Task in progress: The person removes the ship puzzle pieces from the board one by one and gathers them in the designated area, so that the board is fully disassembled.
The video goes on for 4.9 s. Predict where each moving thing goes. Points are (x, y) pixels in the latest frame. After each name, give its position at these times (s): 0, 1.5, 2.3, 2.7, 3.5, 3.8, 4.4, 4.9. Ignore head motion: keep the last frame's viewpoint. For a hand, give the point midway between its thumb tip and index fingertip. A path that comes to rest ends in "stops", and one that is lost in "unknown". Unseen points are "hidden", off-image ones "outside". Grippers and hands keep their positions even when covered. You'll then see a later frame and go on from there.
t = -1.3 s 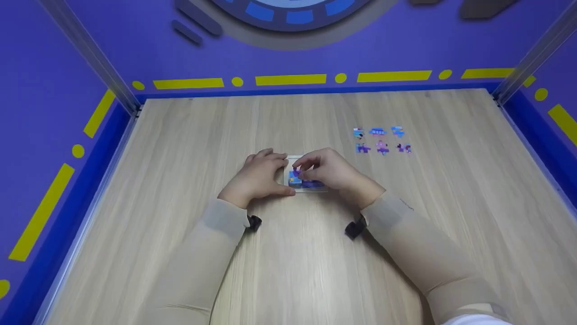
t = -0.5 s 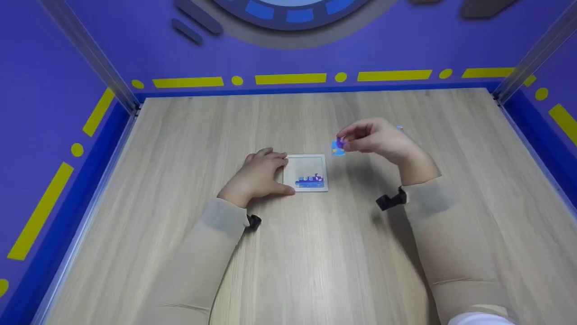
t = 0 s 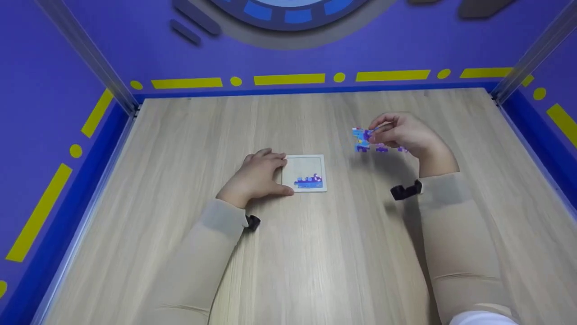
blue and purple ship-end corner puzzle piece: (364, 139) (363, 160) stops
right hand: (371, 139) (370, 160) (365, 150) (344, 140) (311, 170) (311, 178) (313, 187) (314, 186)

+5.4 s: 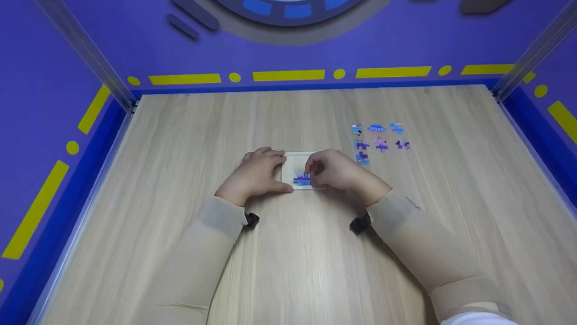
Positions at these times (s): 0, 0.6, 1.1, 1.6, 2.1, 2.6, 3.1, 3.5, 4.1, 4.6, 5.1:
wide ship hull puzzle piece: (303, 180) (301, 178) (309, 173) (354, 157) (374, 144) (380, 147) (381, 152) (382, 157) stops
right hand: (314, 182) (310, 177) (318, 172) (359, 155) (382, 142) (387, 147) (389, 151) (389, 156) stops

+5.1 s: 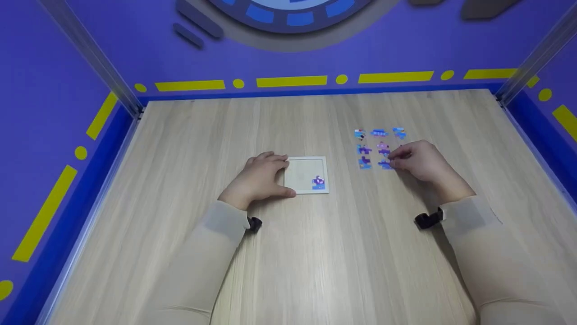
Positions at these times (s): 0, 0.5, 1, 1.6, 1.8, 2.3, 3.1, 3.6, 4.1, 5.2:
corner puzzle piece with life ring: (318, 182) (318, 182) (318, 182) (318, 182) (318, 182) (319, 182) (319, 183) (319, 182) (322, 173) (364, 157)
right hand: (391, 164) (386, 162) (355, 162) (323, 169) (321, 175) (323, 182) (322, 186) (322, 179) (325, 169) (367, 156)

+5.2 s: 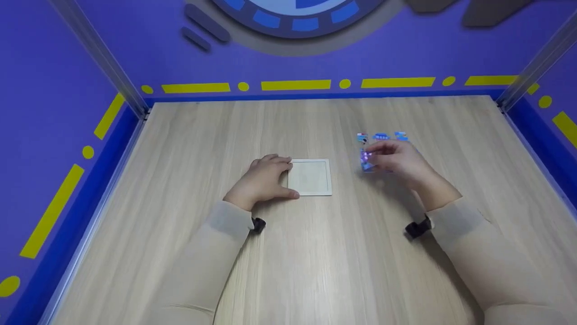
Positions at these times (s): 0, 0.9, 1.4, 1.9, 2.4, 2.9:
corner puzzle piece with life ring: (367, 160) (414, 152) (414, 161) (411, 167) stops
right hand: (369, 159) (418, 150) (418, 159) (417, 166) stops

